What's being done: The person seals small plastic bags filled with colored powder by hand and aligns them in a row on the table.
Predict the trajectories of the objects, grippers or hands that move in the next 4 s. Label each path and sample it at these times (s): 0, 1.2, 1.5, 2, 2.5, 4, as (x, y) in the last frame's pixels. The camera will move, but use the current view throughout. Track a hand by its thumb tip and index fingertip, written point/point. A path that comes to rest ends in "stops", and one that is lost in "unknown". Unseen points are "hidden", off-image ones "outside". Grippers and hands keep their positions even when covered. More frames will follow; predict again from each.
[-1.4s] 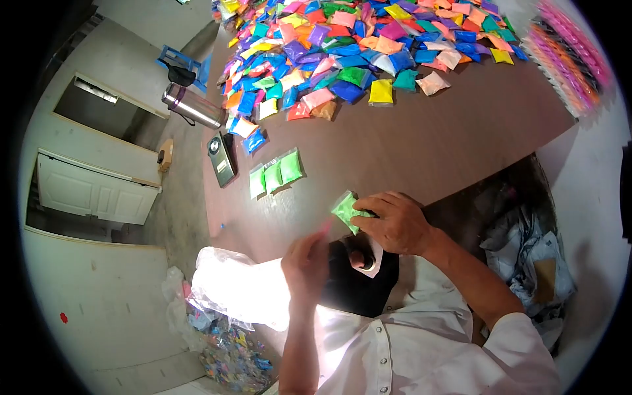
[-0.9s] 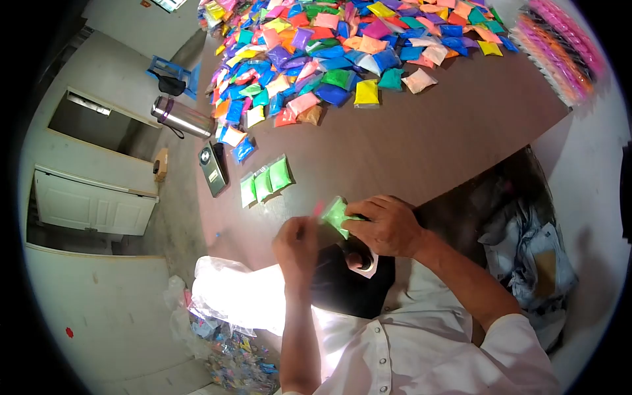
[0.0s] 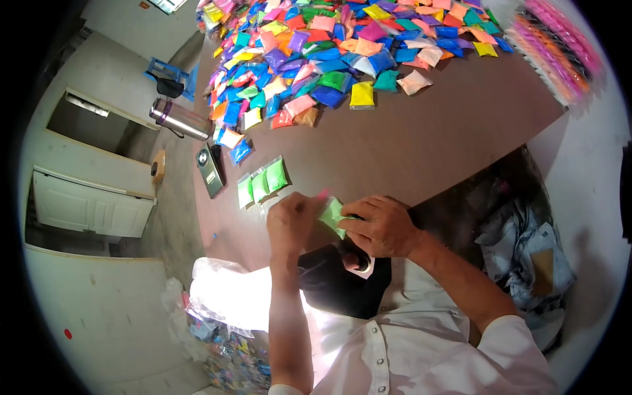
small bag of green powder: (334, 215) (356, 211) (356, 209) (354, 207) (334, 184) (292, 165)
thin pink plastic tool: (322, 197) (322, 220) (352, 210) (338, 207) (260, 219) (258, 223)
left hand: (315, 201)/(308, 206) (315, 228)/(315, 234) (346, 217)/(342, 221) (332, 215)/(327, 219) (257, 227)/(261, 231) (266, 230)/(264, 233)
right hand: (354, 232)/(346, 225) (367, 210)/(367, 200) (373, 202)/(371, 199) (375, 204)/(367, 198) (346, 182)/(339, 174) (261, 129)/(263, 122)

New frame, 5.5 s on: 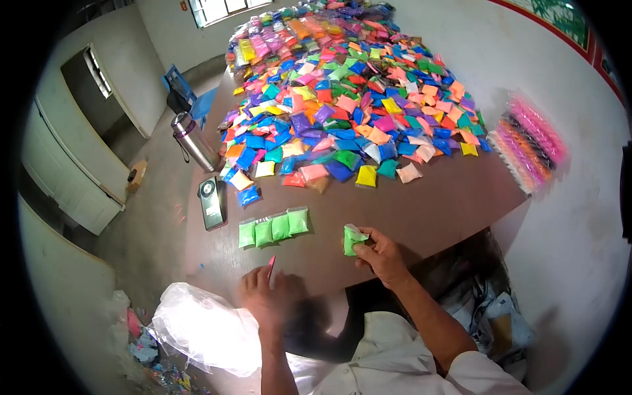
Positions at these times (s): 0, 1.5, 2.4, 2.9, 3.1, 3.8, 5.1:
small bag of green powder: (354, 240) (357, 269) (356, 264) (354, 256) (359, 253) (355, 252) (357, 270)
left hand: (288, 275)/(281, 270) (348, 255)/(348, 258) (353, 262)/(354, 261) (355, 261)/(356, 255) (357, 261)/(355, 257) (361, 265)/(357, 257) (353, 261)/(355, 258)
right hand: (357, 247)/(351, 234) (358, 262)/(357, 255) (361, 259)/(358, 253) (361, 260)/(358, 248) (364, 254)/(364, 242) (364, 253)/(364, 246) (361, 260)/(359, 253)

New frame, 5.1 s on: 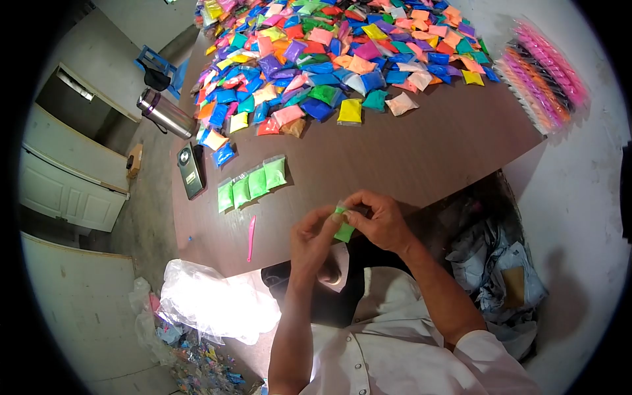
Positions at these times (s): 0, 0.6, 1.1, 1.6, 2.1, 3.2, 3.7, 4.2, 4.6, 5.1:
thin pink plastic tool: (251, 239) (251, 239) (251, 239) (251, 239) (269, 236) (329, 228) (318, 217) (330, 206) (322, 203) (326, 224)
left hand: (336, 215)/(339, 212) (324, 211)/(332, 212) (314, 207)/(328, 211) (285, 235)/(290, 231) (278, 257)/(268, 248) (320, 236)/(319, 235) (310, 224)/(307, 223) (323, 212)/(321, 211) (315, 207)/(313, 209) (314, 231)/(310, 231)
right hand: (346, 213)/(344, 205) (342, 223)/(344, 211) (343, 217)/(344, 209) (341, 218)/(338, 211) (341, 237)/(342, 218) (352, 238)/(345, 231) stops

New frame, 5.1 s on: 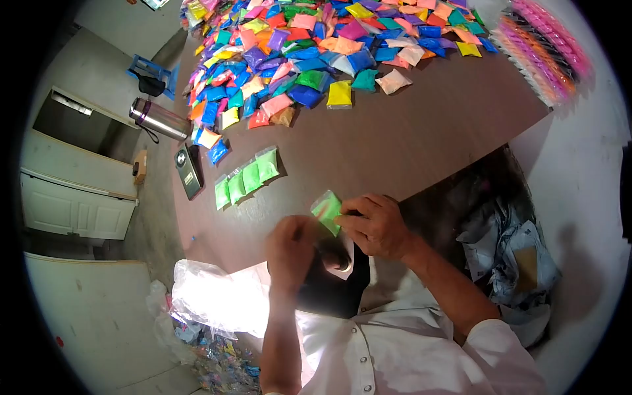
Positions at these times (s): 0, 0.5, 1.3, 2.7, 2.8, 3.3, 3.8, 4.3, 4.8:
small bag of green powder: (328, 212) (328, 213) (365, 194) stops
thin pink plastic tool: (322, 213) (328, 219) (352, 207) (366, 173) (356, 169) (349, 179) (346, 187) (342, 200) (343, 196)
left hand: (308, 221)/(304, 223) (314, 227)/(310, 228) (340, 216)/(336, 216) (355, 178)/(351, 179) (349, 174)/(344, 175) (338, 185)/(335, 185) (336, 197)/(333, 197) (334, 210)/(330, 211) (337, 205)/(333, 207)
right hand: (349, 227)/(343, 222) (348, 227)/(340, 221) (381, 207)/(380, 192) (377, 208)/(384, 200) (377, 209)/(384, 201) (377, 208)/(384, 203) (377, 208)/(384, 205) (386, 207)/(387, 201) (380, 201)/(378, 184)

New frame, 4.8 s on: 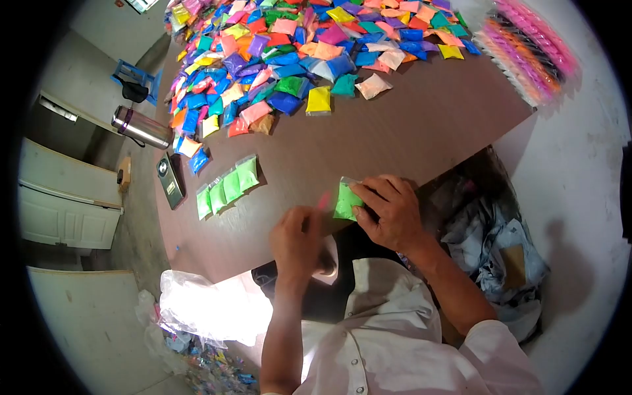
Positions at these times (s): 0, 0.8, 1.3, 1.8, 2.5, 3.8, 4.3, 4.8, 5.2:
small bag of green powder: (348, 199) (343, 204) (343, 203) (340, 205) (338, 205) (322, 198) (268, 165) stops
thin pink plastic tool: (323, 203) (317, 211) (294, 217) (229, 229) (225, 228) stops
left hand: (317, 213)/(313, 215) (310, 220)/(307, 222) (289, 224)/(286, 226) (229, 236)/(229, 241) stops
right hand: (361, 208)/(358, 191) (357, 210)/(356, 195) (357, 210)/(355, 196) (341, 234)/(343, 199) (334, 231)/(336, 194) (330, 218)/(320, 199) (275, 177)/(263, 164) stops

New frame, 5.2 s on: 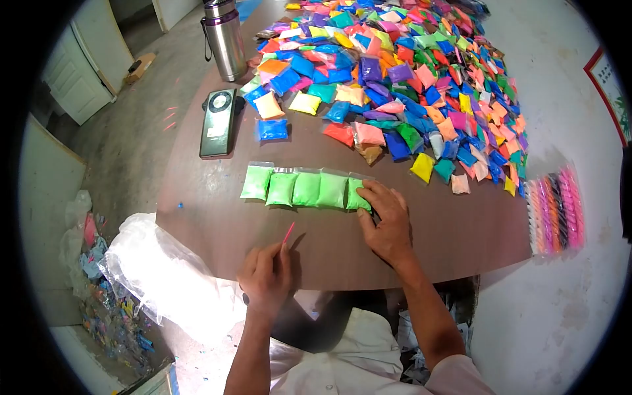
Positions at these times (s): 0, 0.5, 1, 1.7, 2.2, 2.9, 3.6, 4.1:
small bag of pale green powder: hidden hidden (248, 69) (248, 69) (253, 58) (380, 232) (392, 281) (387, 288)
thin pink plastic tool: (287, 235) (288, 235) (287, 236) (292, 240) (297, 247) (292, 251) (287, 256) (287, 256)
left hand: (283, 246)/(280, 248) (282, 246)/(281, 248) (283, 246)/(280, 248) (282, 251)/(286, 244) (284, 255)/(285, 243) (300, 264)/(305, 252) (366, 270)/(366, 270) (374, 274)/(370, 271)
right hand: (363, 212)/(362, 191) (364, 213)/(362, 191) (364, 212)/(362, 191) (268, 87)/(262, 80) (269, 80)/(258, 77) (382, 231)/(386, 221) (385, 287)/(389, 270) (387, 276)/(385, 270)

